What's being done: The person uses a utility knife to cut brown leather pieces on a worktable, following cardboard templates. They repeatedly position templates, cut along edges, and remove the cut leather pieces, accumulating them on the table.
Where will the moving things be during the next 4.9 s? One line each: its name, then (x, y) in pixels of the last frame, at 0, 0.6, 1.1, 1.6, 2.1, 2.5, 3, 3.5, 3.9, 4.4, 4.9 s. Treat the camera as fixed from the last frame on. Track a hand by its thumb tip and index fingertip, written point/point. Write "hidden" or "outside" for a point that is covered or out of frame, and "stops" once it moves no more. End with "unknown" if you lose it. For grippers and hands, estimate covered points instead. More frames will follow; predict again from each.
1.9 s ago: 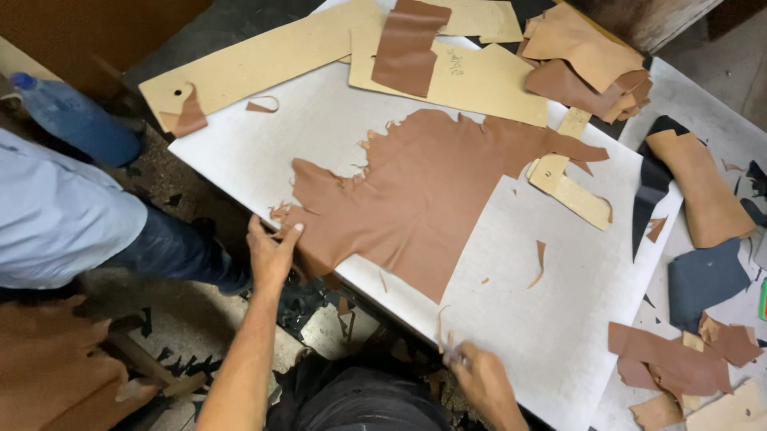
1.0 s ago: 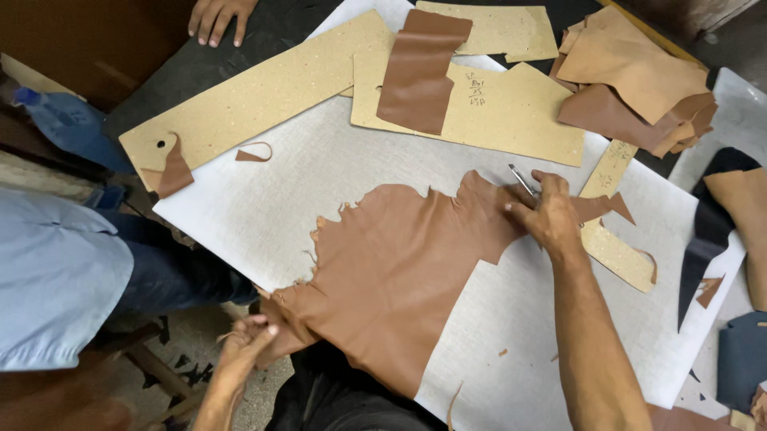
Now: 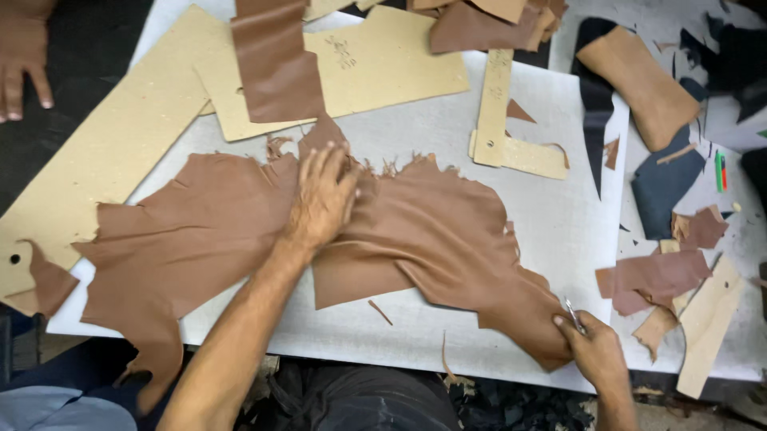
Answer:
large brown leather hide: (342, 227) (338, 225) (336, 219) (323, 222) stops
silver utility knife: (575, 317) (566, 295) (564, 308) (611, 277) stops
notched cardboard template: (336, 6) (336, 6) (336, 6) (336, 6) (336, 6) (336, 6) outside (361, 62) (432, 152) (358, 253) (418, 288)
left hand: (357, 193)/(362, 169) (336, 300)/(340, 289) (383, 251)/(345, 215) (479, 317)/(481, 268) (377, 253)/(357, 210) (283, 11)/(272, 3) outside (248, 32)/(249, 30) (269, 163)/(280, 150) (255, 248)/(261, 241) (367, 259)/(366, 252)
right hand: (559, 321)/(566, 331) (543, 292)/(550, 305) (541, 308)/(544, 314) (540, 267)/(564, 247) (425, 222)/(442, 182) (434, 228)/(450, 190) (428, 237)/(448, 199) (432, 207)/(450, 173) (277, 327)/(293, 261) (468, 292)/(498, 255) (496, 315)/(494, 298)

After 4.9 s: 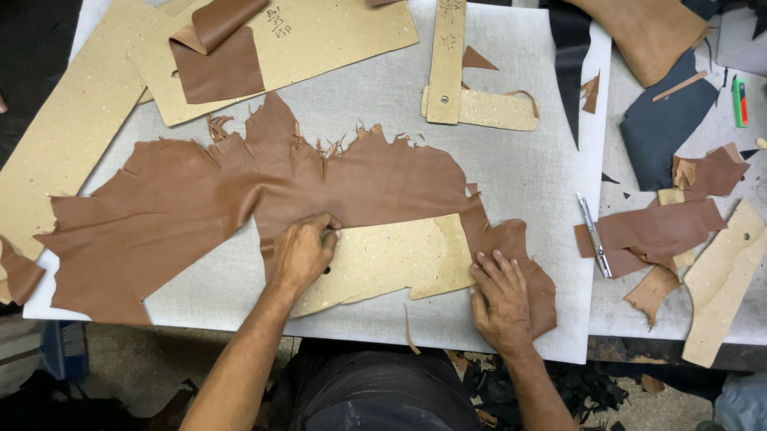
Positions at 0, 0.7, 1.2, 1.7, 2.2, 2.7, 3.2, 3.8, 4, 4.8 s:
notched cardboard template: (383, 261) (387, 256) (387, 258) (388, 258) (389, 253) (391, 252) (399, 275) (399, 273) (393, 261) (391, 253)
left hand: (334, 235)/(334, 228) (391, 286)/(391, 252) (389, 289)/(392, 258) (311, 309)/(309, 286) (315, 307)/(311, 288) (314, 304)/(312, 287) (309, 307)/(311, 289) (311, 308)/(311, 289) stops
right hand: (477, 286)/(473, 267) (529, 293)/(538, 295) (475, 297)/(473, 276) (472, 285)/(473, 268) (473, 275)/(476, 260) (474, 276)/(476, 259) (490, 291)/(495, 282) (481, 283)/(495, 269) (468, 266)/(488, 243) (462, 280)/(471, 256)

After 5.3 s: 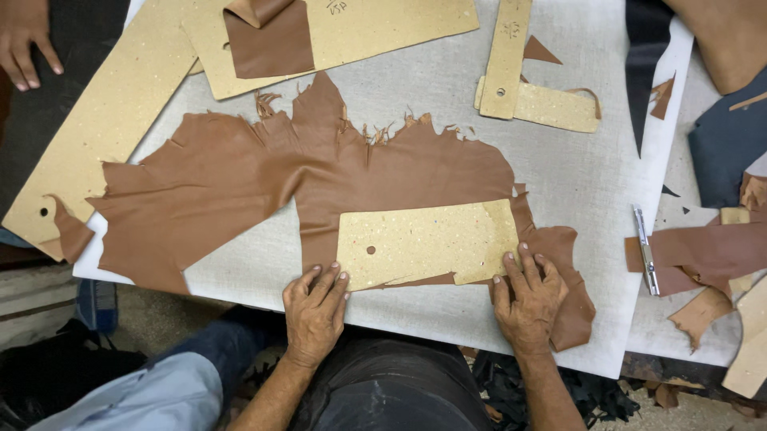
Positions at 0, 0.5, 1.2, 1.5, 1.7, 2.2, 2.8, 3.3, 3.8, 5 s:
silver utility knife: (646, 251) (646, 251) (478, 192) (373, 206) (366, 207) (552, 202) (515, 221) (542, 308) (371, 248) hidden
left hand: (345, 294)/(344, 274) (344, 291)/(336, 268) (426, 262)/(402, 222) (428, 260)/(402, 223) (431, 266)/(400, 227) (416, 274)/(391, 232) (496, 274)/(495, 216) (500, 261)/(502, 218) (433, 219)/(427, 211) unknown
right hand: (497, 279)/(508, 255) (556, 261)/(576, 234) (490, 206)/(486, 187) (405, 217)/(377, 197) (395, 223)/(368, 200) (574, 220)/(545, 194) (514, 229)/(515, 214) (542, 317)/(546, 308) (373, 262)/(376, 254) unknown

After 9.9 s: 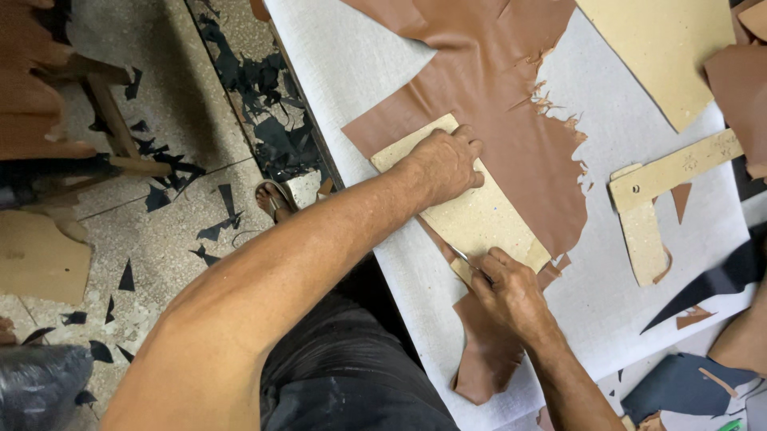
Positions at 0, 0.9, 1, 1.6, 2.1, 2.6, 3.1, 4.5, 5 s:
silver utility knife: (470, 263) (451, 293) (445, 309) (506, 322) (493, 321) (468, 318) (467, 371) (736, 251) (658, 387)
notched brown leather panel: outside outside outside outside outside (511, 61) (413, 299) (618, 172) outside
second notched brown leather panel: hidden hidden hidden hidden (470, 220) (470, 220) (470, 220) (631, 177) outside
left hand: (446, 178)/(467, 177) (453, 193)/(472, 189) (447, 196)/(465, 190) (421, 208)/(475, 196) outside (479, 158)/(493, 149) (368, 247)/(373, 241) (607, 79)/(603, 79) (487, 142)/(490, 136)
right hand: (476, 274)/(477, 270) (446, 307)/(454, 300) (440, 315)/(446, 310) (500, 303)/(511, 312) (492, 363)/(498, 363) (446, 280)/(507, 277) (450, 350)/(456, 331) (711, 234)/(721, 225) (639, 362)/(653, 380)

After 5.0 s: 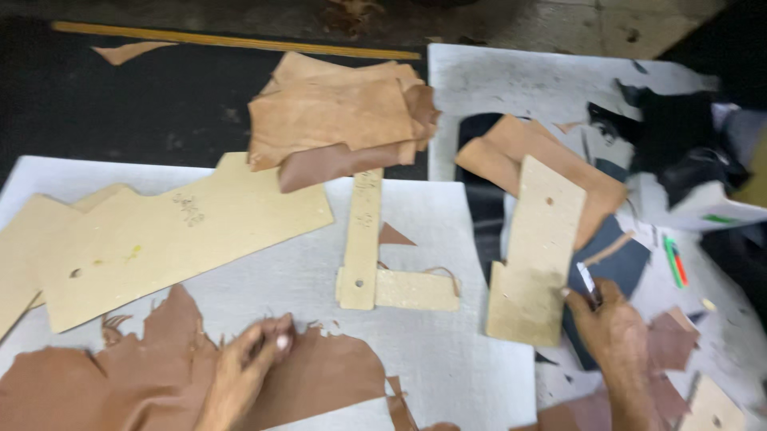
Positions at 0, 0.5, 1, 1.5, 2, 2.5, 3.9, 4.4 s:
silver utility knife: (590, 285) (577, 308) outside outside outside outside outside (429, 271)
notched cardboard template: (536, 251) (529, 262) outside outside hidden hidden hidden hidden
irregular brown leather offcut: (407, 419) (407, 419) (407, 419) (407, 419) (407, 419) outside outside outside
short cardboard strip template: (403, 290) (403, 290) (403, 290) (403, 290) (403, 290) (403, 290) (403, 290) (388, 273)
left hand: (280, 342)/(283, 328) outside outside outside outside outside/(411, 430) outside outside/(326, 419)
right hand: (556, 291)/(584, 280) (536, 319)/(537, 320) outside outside outside outside outside (436, 288)/(437, 257)

